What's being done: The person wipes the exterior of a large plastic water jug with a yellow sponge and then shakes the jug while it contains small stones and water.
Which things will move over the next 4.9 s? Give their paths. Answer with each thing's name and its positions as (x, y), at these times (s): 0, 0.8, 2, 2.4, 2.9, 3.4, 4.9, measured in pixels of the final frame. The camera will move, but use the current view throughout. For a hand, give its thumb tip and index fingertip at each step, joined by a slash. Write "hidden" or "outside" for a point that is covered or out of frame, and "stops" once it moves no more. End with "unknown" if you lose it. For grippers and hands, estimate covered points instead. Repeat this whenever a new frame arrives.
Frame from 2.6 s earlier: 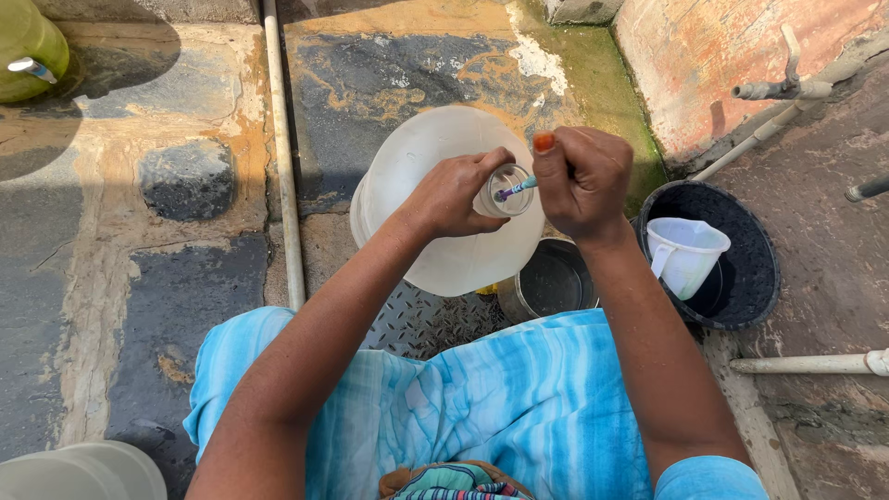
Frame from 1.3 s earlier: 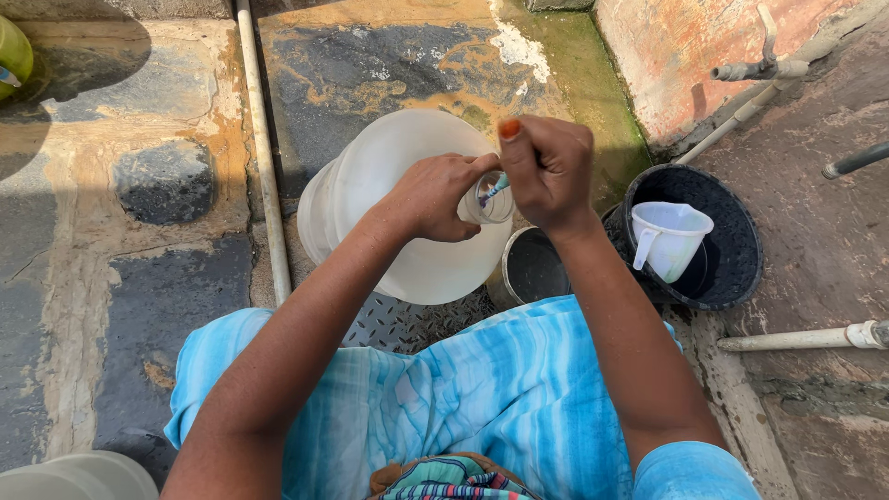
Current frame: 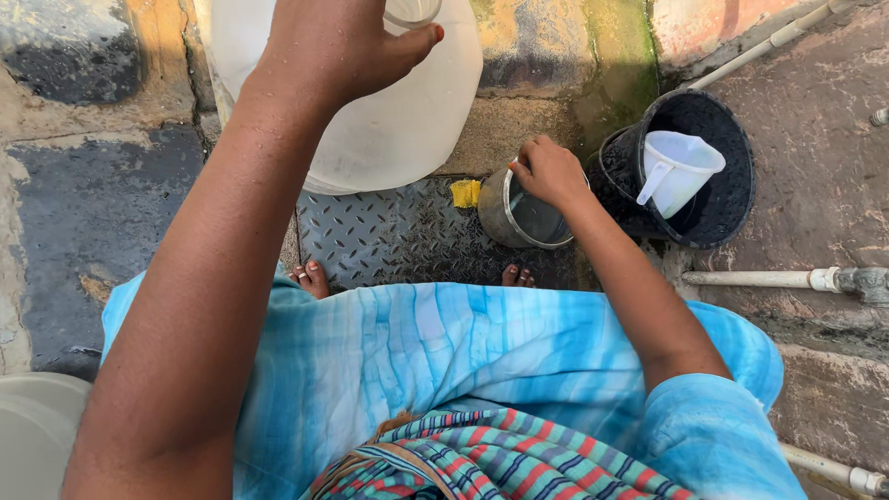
large translucent plastic water jug: hidden hidden (344, 87) (357, 118) (336, 95) (326, 93) (293, 89)
yellow sponge: (465, 193) (447, 161) (359, 124) (393, 71) (431, 12) (400, 41) (441, 96)
right hand: (509, 164)/(523, 165) (462, 167)/(464, 169) (360, 161)/(354, 89) (335, 2)/outside (439, 23)/outside (399, 105)/(401, 38) (420, 133)/(434, 101)

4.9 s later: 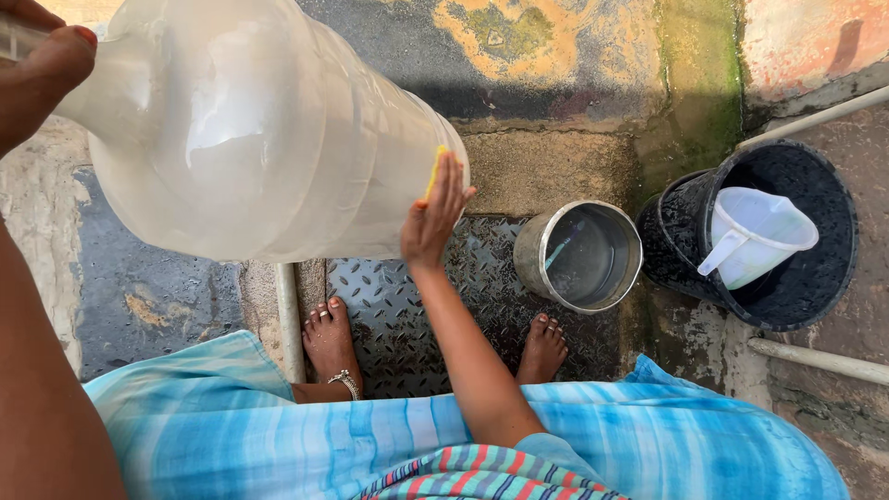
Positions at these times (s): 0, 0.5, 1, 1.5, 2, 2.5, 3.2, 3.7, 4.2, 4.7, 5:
large translucent plastic water jug: (278, 132) (286, 143) (291, 130) (276, 149) (283, 171) (275, 163) (277, 149) (268, 120) (276, 122) (274, 122) (276, 112)
yellow sponge: (438, 169) (475, 207) (416, 168) (360, 156) (188, 121) (336, 221) (356, 182) (422, 150) (468, 167) (405, 129) (438, 182)
left hand: (85, 55)/(71, 51) (122, 45)/(72, 26) (136, 41)/(50, 9) (122, 37)/(62, 20) (150, 63)/(73, 28) (139, 54)/(66, 26) (161, 59)/(102, 23) (103, 52)/(45, 31) (92, 61)/(34, 47) (96, 60)/(52, 36) (96, 54)/(57, 31)
right hand: (417, 200)/(445, 151) (514, 187)/(462, 180) (389, 223)/(431, 156) (300, 280)/(356, 168) (132, 299)/(179, 137) (264, 331)/(333, 213) (306, 263)/(380, 166) (404, 193)/(434, 140) (479, 178)/(468, 156) (401, 181)/(417, 130) (397, 217)/(438, 179)

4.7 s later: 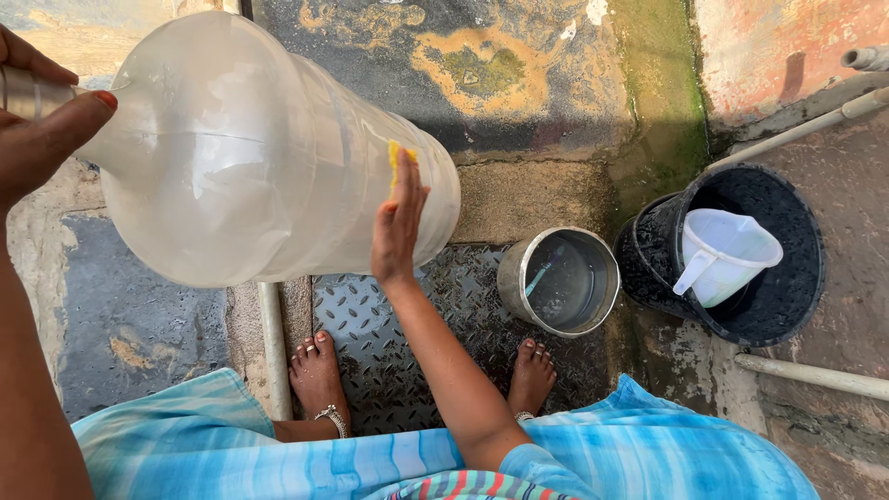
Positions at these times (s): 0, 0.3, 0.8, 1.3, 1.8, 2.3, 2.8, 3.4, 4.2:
large translucent plastic water jug: (275, 156) (276, 147) (285, 165) (297, 163) (304, 169) (295, 195) (300, 225) (273, 219) (277, 170)
yellow sponge: (399, 158) (432, 206) (416, 203) (397, 198) (348, 205) (307, 277) hidden hidden (328, 264)
left hand: (111, 107)/(71, 86) (111, 101)/(76, 81) (104, 92)/(60, 59) (149, 102)/(70, 73) (170, 99)/(98, 57) (172, 107)/(89, 70) (174, 101)/(122, 90) (152, 99)/(100, 86) (151, 73)/(108, 55)
right hand: (395, 207)/(410, 159) (393, 241)/(432, 203) (513, 212)/(463, 202) (392, 245)/(414, 184) (329, 268)/(368, 178) (257, 358)/(315, 261) (167, 395)/(177, 264) (164, 234)/(214, 105) (281, 338)/(358, 236)

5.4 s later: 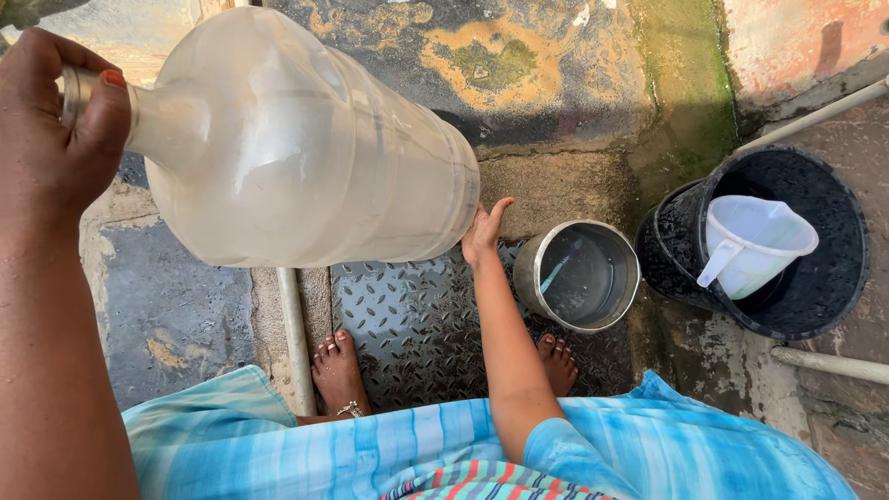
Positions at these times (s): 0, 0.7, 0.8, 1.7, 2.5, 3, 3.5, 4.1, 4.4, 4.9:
large translucent plastic water jug: (308, 146) (320, 168) (320, 167) (304, 176) (312, 178) (307, 154) (296, 157) (309, 184) (312, 181) (304, 180)
yellow sponge: hidden (400, 182) (472, 193) (311, 130) (370, 201) (381, 190) (478, 192) (456, 176) (379, 180) (331, 210)
left hand: (108, 97)/(97, 101) (111, 95)/(103, 99) (112, 97)/(106, 101) (127, 84)/(99, 84) (145, 98)/(121, 93) (104, 101)/(88, 93) (67, 116)/(59, 104) (110, 119)/(58, 119) (106, 120)/(43, 119) (110, 106)/(74, 86)
right hand: (514, 204)/(468, 196) (384, 260)/(419, 191) (441, 230)/(474, 188) (271, 251)/(313, 143) (322, 293)/(381, 214) (361, 280)/(394, 204) (497, 188)/(488, 185) (445, 210)/(457, 167) (370, 255)/(397, 176) (319, 294)/(356, 196)

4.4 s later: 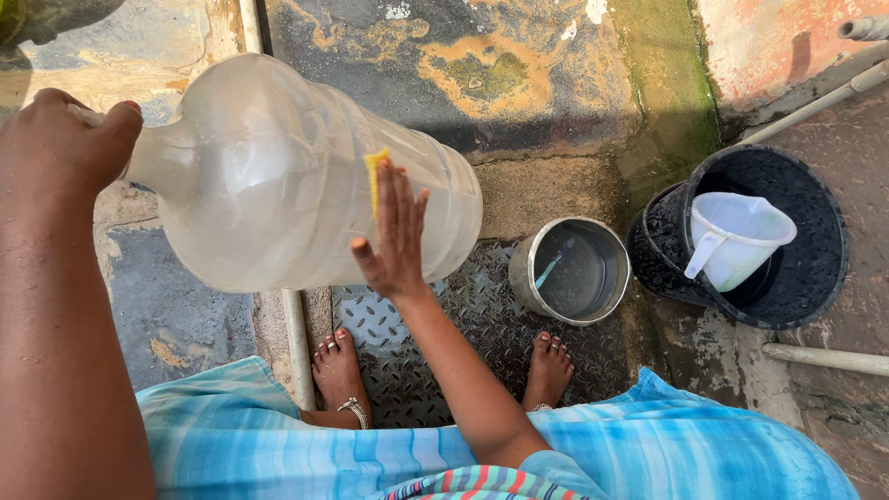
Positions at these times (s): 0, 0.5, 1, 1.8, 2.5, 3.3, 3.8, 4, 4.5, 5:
large translucent plastic water jug: (314, 181) (307, 177) (310, 188) (311, 188) (307, 166) (317, 155) (326, 161) (325, 161) (323, 174) (309, 195)
yellow sponge: (378, 174) (334, 199) (273, 237) (210, 259) (369, 151) (441, 173) (384, 190) (486, 185) (486, 196) (486, 207)
left hand: (124, 120)/(64, 120) (130, 105)/(97, 88) (165, 116)/(127, 110) (188, 115)/(139, 102) (175, 110)/(132, 100) (153, 111)/(124, 104) (163, 116)/(134, 111) (153, 117)/(126, 113) (150, 113)/(124, 104) (108, 127)/(77, 121)
right hand: (370, 243)/(395, 171) (323, 276)/(357, 188) (244, 340)/(248, 235) (196, 368)/(185, 258) (352, 230)/(378, 153) (423, 213)/(448, 167) (381, 260)/(400, 185) (481, 205)/(491, 171) (525, 224)/(466, 217) (488, 213)/(493, 202)

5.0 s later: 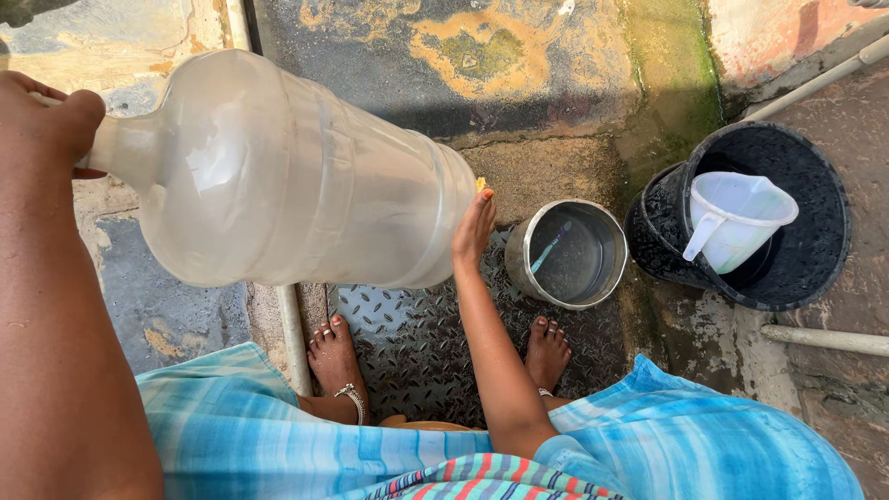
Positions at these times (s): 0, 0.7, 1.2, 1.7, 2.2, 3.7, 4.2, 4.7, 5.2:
large translucent plastic water jug: (300, 175) (307, 167) (327, 150) (332, 154) (316, 189) (308, 199) (326, 185) (310, 194) (270, 181)
yellow sponge: (481, 186) (482, 202) (463, 174) (467, 163) (356, 87) (484, 175) (421, 160) (473, 202) (412, 227)
left hand: (87, 103)/(53, 97) (127, 101)/(87, 98) (149, 91)/(100, 99) (187, 88)/(133, 64) (201, 138)/(166, 123) (144, 166)/(127, 154) (141, 156)/(122, 154) (125, 155)/(81, 185) (361, 162)/(349, 125)
right hand: (482, 192)/(487, 181) (495, 213)/(477, 198) (449, 202)/(469, 171) (444, 190)/(467, 147) (396, 85)/(345, 47) (461, 193)/(486, 164) (389, 215)/(425, 156) (426, 201)/(453, 196) (373, 268)/(414, 227)

